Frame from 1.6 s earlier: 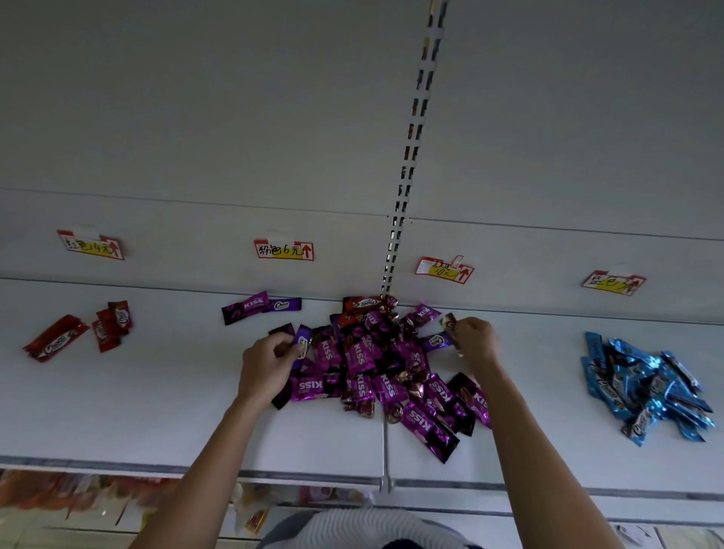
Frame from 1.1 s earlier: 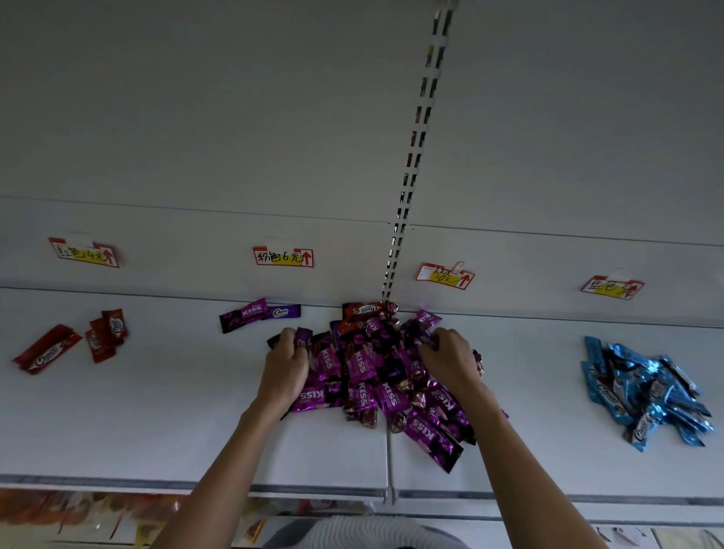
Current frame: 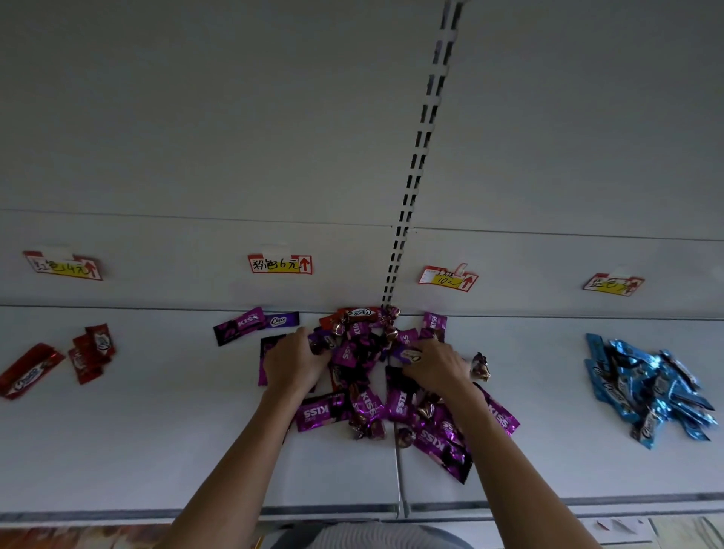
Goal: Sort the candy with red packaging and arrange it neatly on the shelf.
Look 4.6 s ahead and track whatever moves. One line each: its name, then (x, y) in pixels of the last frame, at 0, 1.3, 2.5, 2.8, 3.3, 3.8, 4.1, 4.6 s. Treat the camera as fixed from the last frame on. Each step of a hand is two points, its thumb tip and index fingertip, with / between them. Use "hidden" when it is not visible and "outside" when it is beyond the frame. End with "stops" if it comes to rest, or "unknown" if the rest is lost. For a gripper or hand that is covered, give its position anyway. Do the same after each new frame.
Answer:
bunch of purple candy packets: (318, 341) (304, 336) (279, 327) (279, 327) (312, 350) (318, 373) (300, 384) outside
bunch of purple candy packets: (406, 354) (398, 345) (397, 334) (408, 342) (415, 346) (413, 370) (392, 387) (185, 474)
left hand: (335, 340)/(314, 337) (308, 333)/(314, 337) (289, 326)/(278, 321) (292, 325)/(278, 326) (312, 333)/(321, 345) (319, 345)/(343, 350) (299, 390)/(318, 372) outside
right hand: (399, 362)/(413, 357) (411, 348)/(419, 358) (393, 336)/(403, 342) (411, 339)/(417, 348) (411, 337)/(408, 338) (418, 346)/(401, 348) (384, 363)/(374, 358) (178, 528)/(162, 467)

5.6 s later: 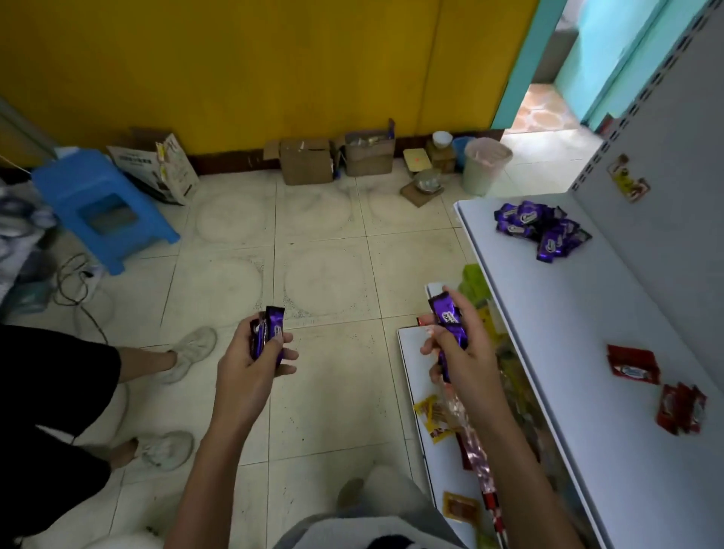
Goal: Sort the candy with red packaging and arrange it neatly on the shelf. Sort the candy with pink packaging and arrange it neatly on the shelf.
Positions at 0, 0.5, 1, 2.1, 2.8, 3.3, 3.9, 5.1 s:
bunch of purple candy packets: (268, 332) (354, 181) (493, 161) (515, 195) hidden hidden hidden hidden
bunch of purple candy packets: (448, 320) (482, 180) (565, 201) (553, 210) hidden hidden hidden hidden
left hand: (277, 331)/(278, 315) (360, 179)/(363, 171) (493, 168)/(505, 160) (525, 181)/(543, 176) (564, 348)/(596, 358) outside outside outside
right hand: (434, 327)/(441, 285) (477, 194)/(486, 160) (575, 210)/(603, 194) (564, 261)/(608, 262) (472, 509)/outside outside unknown

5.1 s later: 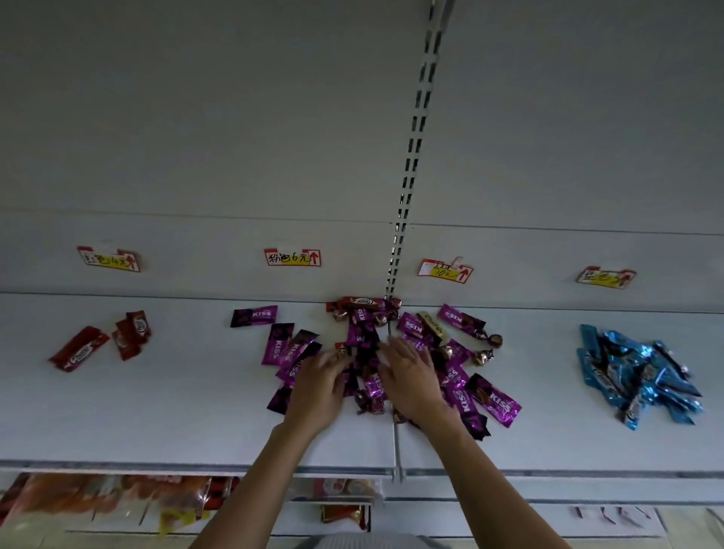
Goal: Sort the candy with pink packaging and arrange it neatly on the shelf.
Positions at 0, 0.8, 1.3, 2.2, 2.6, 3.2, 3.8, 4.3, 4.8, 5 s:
bunch of red candy packets: hidden (338, 339) (314, 314) (276, 388) (203, 464) outside (83, 374) stops
red candy packet: (363, 302) (346, 311) (340, 309) (446, 387) (389, 433) (91, 401) (108, 373) stops
left hand: (339, 371)/(353, 352) (345, 340)/(341, 345) (321, 318)/(322, 320) (274, 378)/(292, 380) (217, 470)/(216, 452) outside (51, 382)/(55, 350) outside/(5, 343) (12, 401)/(9, 389) (83, 432)/(91, 425)
right hand: (381, 359)/(377, 335) (349, 319)/(351, 291) (347, 313)/(346, 308) (451, 378)/(442, 376) (391, 420)/(384, 408) (97, 397)/(85, 393) (114, 360)/(118, 350) (125, 362)/(128, 351) (137, 516)/(151, 487) outside

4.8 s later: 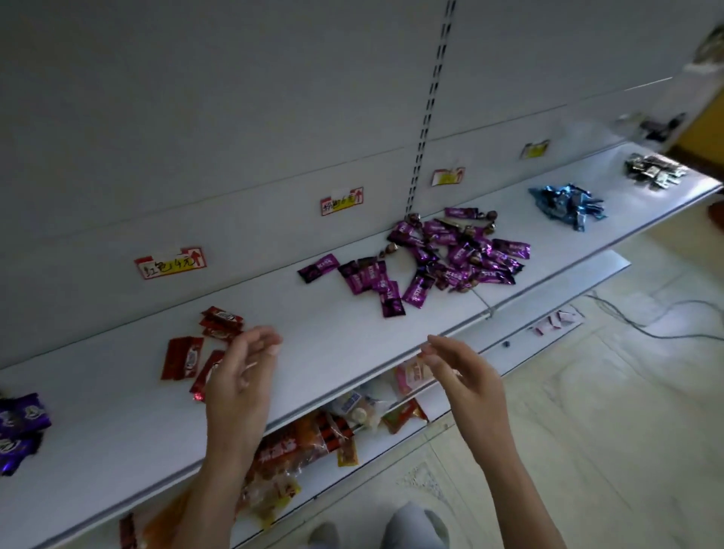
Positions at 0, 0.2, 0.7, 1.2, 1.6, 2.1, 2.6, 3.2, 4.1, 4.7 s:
gold candy bar: (450, 223) (450, 223) (450, 223) (450, 223) (450, 223) (450, 223) (450, 223) (454, 231) (700, 228) outside
left hand: (280, 345)/(283, 330) (354, 334)/(366, 320) (489, 306)/(496, 291) (454, 297)/(439, 282) (482, 283)/(443, 265) (470, 266)/(466, 256) (454, 231)/(433, 222) (439, 248)/(439, 240) (624, 219)/(640, 209) (699, 190)/(711, 180)
right hand: (428, 356)/(423, 339) (506, 357)/(504, 337) (603, 313)/(603, 296) (524, 270)/(518, 253) (485, 283)/(472, 265) (476, 261)/(464, 256) (472, 221)/(461, 210) (462, 233)/(459, 223) (702, 229)/(704, 224) outside

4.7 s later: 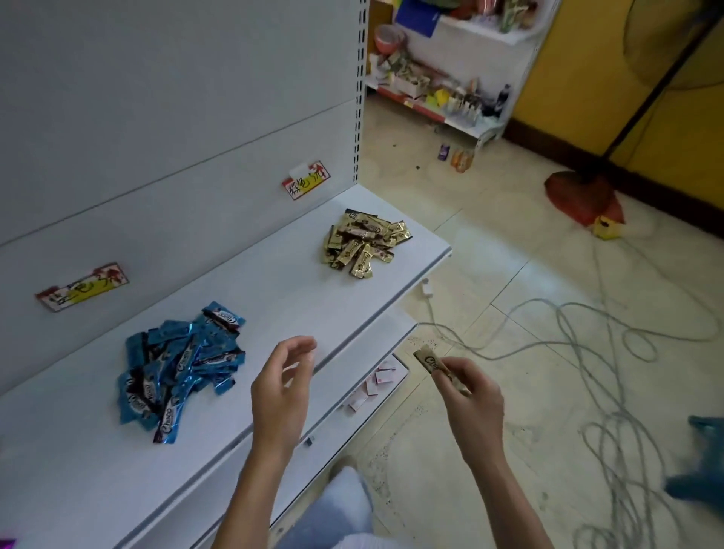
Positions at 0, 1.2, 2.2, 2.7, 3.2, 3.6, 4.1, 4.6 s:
gold candy bar: (436, 366) (360, 225) hidden hidden hidden hidden hidden hidden
left hand: (311, 353)/(318, 339) (337, 287)/(332, 280) outside outside outside outside outside outside
right hand: (434, 371)/(432, 365) (369, 234)/(359, 231) outside outside outside outside outside outside

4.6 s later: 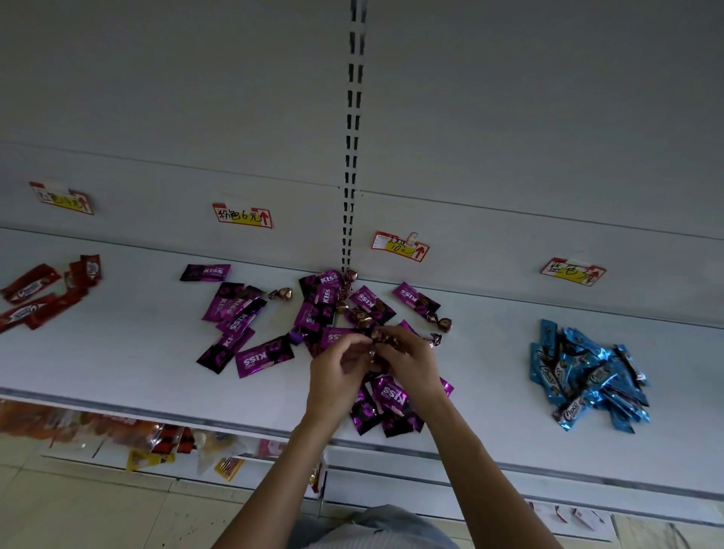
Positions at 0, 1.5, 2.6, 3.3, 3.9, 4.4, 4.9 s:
round foil-wrapped candy: (283, 293) (283, 293) (283, 293) (283, 293) (282, 289) (281, 286) (305, 285)
round foil-wrapped candy: (351, 275) (351, 275) (351, 275) (351, 275) (348, 279) (343, 288) (365, 297)
round foil-wrapped candy: (382, 341) (462, 328) stops
round foil-wrapped candy: (369, 357) (418, 380) (464, 360) stops
bunch of pink KISS candy packets: (385, 404) (385, 404) (314, 376) (294, 348) (286, 365) stops
left hand: (365, 355)/(373, 340) (411, 389)/(406, 367) (319, 383)/(315, 361) (329, 363)/(325, 329) (282, 296)/(293, 273) (276, 296)/(283, 272) (313, 291)/(306, 279)
right hand: (377, 344)/(374, 330) (433, 356)/(422, 350) (374, 370)/(382, 349) (353, 320)/(353, 297) (325, 302)/(329, 279) (336, 294)/(343, 267) (354, 302)/(364, 279)

